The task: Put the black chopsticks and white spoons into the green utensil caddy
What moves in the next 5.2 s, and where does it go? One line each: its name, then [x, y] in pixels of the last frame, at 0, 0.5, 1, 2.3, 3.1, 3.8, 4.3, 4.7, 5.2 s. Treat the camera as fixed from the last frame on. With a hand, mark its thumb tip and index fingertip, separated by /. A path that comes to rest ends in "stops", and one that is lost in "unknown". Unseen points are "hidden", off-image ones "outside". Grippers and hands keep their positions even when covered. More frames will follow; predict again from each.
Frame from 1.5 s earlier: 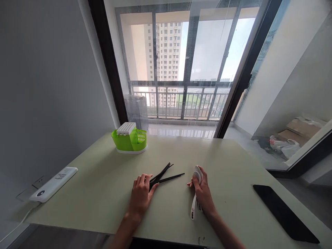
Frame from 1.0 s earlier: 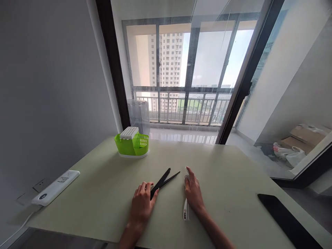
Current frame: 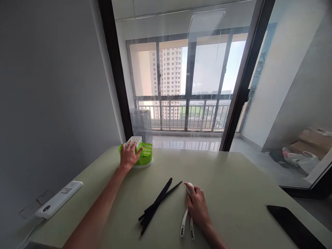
green utensil caddy: [137, 154] [167, 156] [177, 159] stops
white spoon: [186, 211] [180, 208] stops
white spoon: [192, 214] [197, 212] [196, 212] [197, 209] stops
left hand: [141, 148]/[136, 142] [172, 152]/[171, 145] [183, 158]/[184, 150] [135, 205]/[137, 194] [136, 208]/[140, 195] [136, 208]/[140, 196] [135, 211]/[140, 198] [156, 211]/[151, 188] [159, 206]/[161, 196]
right hand: [188, 194]/[184, 184] [189, 196]/[185, 186] [189, 196]/[185, 186] [211, 215]/[209, 207] [207, 218]/[206, 212] [206, 219]/[203, 215] [204, 220]/[202, 218] stops

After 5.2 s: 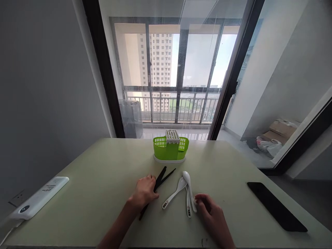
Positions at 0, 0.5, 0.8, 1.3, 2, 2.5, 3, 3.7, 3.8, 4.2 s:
pair of black chopsticks: [158, 184] [161, 181] [162, 179] [141, 158] [140, 162] [142, 165] [152, 133] [162, 140] stops
left hand: [154, 193]/[155, 185] [165, 184]/[164, 180] [165, 180]/[164, 180] [142, 157]/[140, 156] [143, 163]/[141, 161] [145, 166]/[145, 164] [147, 173]/[149, 173] [149, 174]/[151, 176] stops
right hand: [199, 199]/[195, 200] [199, 199]/[196, 200] [199, 199]/[196, 200] [200, 201]/[197, 200] [138, 151]/[139, 146] [137, 149]/[140, 152] [157, 114]/[161, 120] [163, 127]/[164, 130] [164, 127]/[165, 131] [165, 129]/[166, 132]

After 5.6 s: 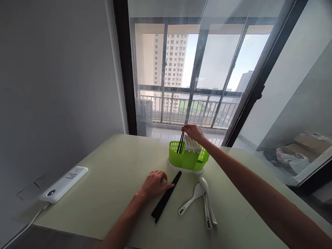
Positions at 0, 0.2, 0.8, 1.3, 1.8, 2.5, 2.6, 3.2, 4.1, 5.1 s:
pair of black chopsticks: [165, 196] [165, 197] [164, 194] [160, 188] [163, 192] [141, 181] stops
left hand: [173, 185]/[166, 181] [173, 188]/[166, 182] [172, 186]/[166, 182] [171, 188]/[164, 183] [167, 189]/[164, 187] [143, 180]/[142, 179] stops
right hand: [181, 127]/[183, 129] [182, 127]/[183, 128] [183, 128]/[183, 121] [192, 153]/[187, 148] [181, 148]/[178, 143] [177, 134]/[180, 136] [181, 133]/[183, 133] [182, 132]/[184, 131] [179, 130]/[181, 128] [178, 130]/[180, 128]

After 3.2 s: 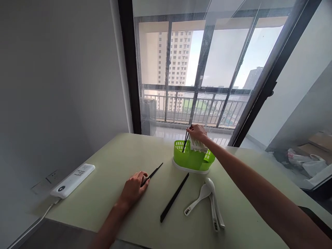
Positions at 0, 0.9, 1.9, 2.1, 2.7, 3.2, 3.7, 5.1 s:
pair of black chopsticks: [146, 180] [146, 180] [146, 180] [146, 179] [146, 180] [140, 184] [170, 161] [179, 166]
left hand: [148, 180]/[147, 178] [148, 180]/[147, 179] [148, 179]/[147, 178] [148, 179]/[148, 178] [149, 180]/[146, 181] [139, 184]/[144, 185] [173, 162]/[171, 162] [178, 178]/[179, 177]
right hand: [187, 131]/[189, 130] [184, 129]/[186, 127] [183, 129]/[184, 127] [183, 129]/[185, 128] [188, 120]/[191, 114] [195, 172]/[188, 171] [183, 160]/[179, 156] [181, 148]/[187, 156]

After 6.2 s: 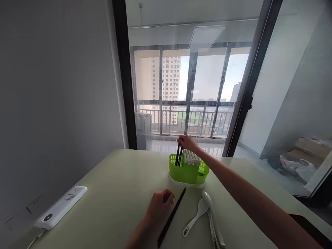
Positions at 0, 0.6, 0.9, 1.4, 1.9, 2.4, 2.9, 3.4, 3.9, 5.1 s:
pair of black chopsticks: [172, 216] [170, 212] [159, 207] [187, 194] [194, 192] [178, 155] [175, 146] [179, 148] stops
white spoon: [196, 217] [196, 217] [196, 217] [196, 217] [196, 217] [196, 217] [196, 217] [196, 217] [196, 217] [189, 203]
left hand: [174, 196]/[175, 202] [173, 209]/[171, 207] [159, 204]/[164, 205] [185, 187]/[183, 188] [192, 188]/[192, 185] [173, 148]/[169, 148] [177, 142]/[173, 142] [183, 146]/[178, 147] [179, 134]/[174, 135] [180, 208]/[181, 218]
right hand: [176, 141]/[178, 140] [205, 185]/[203, 189] [223, 218]/[222, 226] [213, 223]/[206, 210] [211, 224]/[201, 226] [239, 226]/[228, 211] [247, 221]/[240, 215] [247, 219]/[241, 217] [248, 220]/[241, 218] [245, 221]/[239, 221]

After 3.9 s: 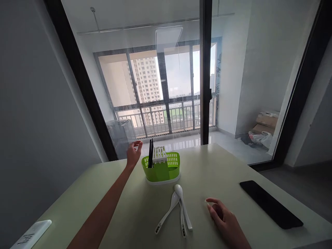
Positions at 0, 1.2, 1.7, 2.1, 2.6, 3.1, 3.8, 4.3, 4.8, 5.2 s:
white spoon: [169, 212] [160, 205] [156, 206] [149, 186] [149, 161] [148, 166] [151, 166] stops
white spoon: [184, 206] [184, 206] [184, 206] [184, 206] [184, 206] [184, 206] [184, 206] [183, 210] [159, 228] [128, 162]
left hand: [144, 141]/[142, 142] [151, 214]/[153, 224] unknown
right hand: [208, 205]/[206, 204] [207, 206]/[205, 207] [161, 197]/[162, 196] [159, 174]/[156, 175] [152, 156]/[151, 153] [150, 166]/[148, 167] [196, 207]/[202, 207] [189, 225]/[195, 235] outside/[180, 240] [208, 209]/[208, 205]

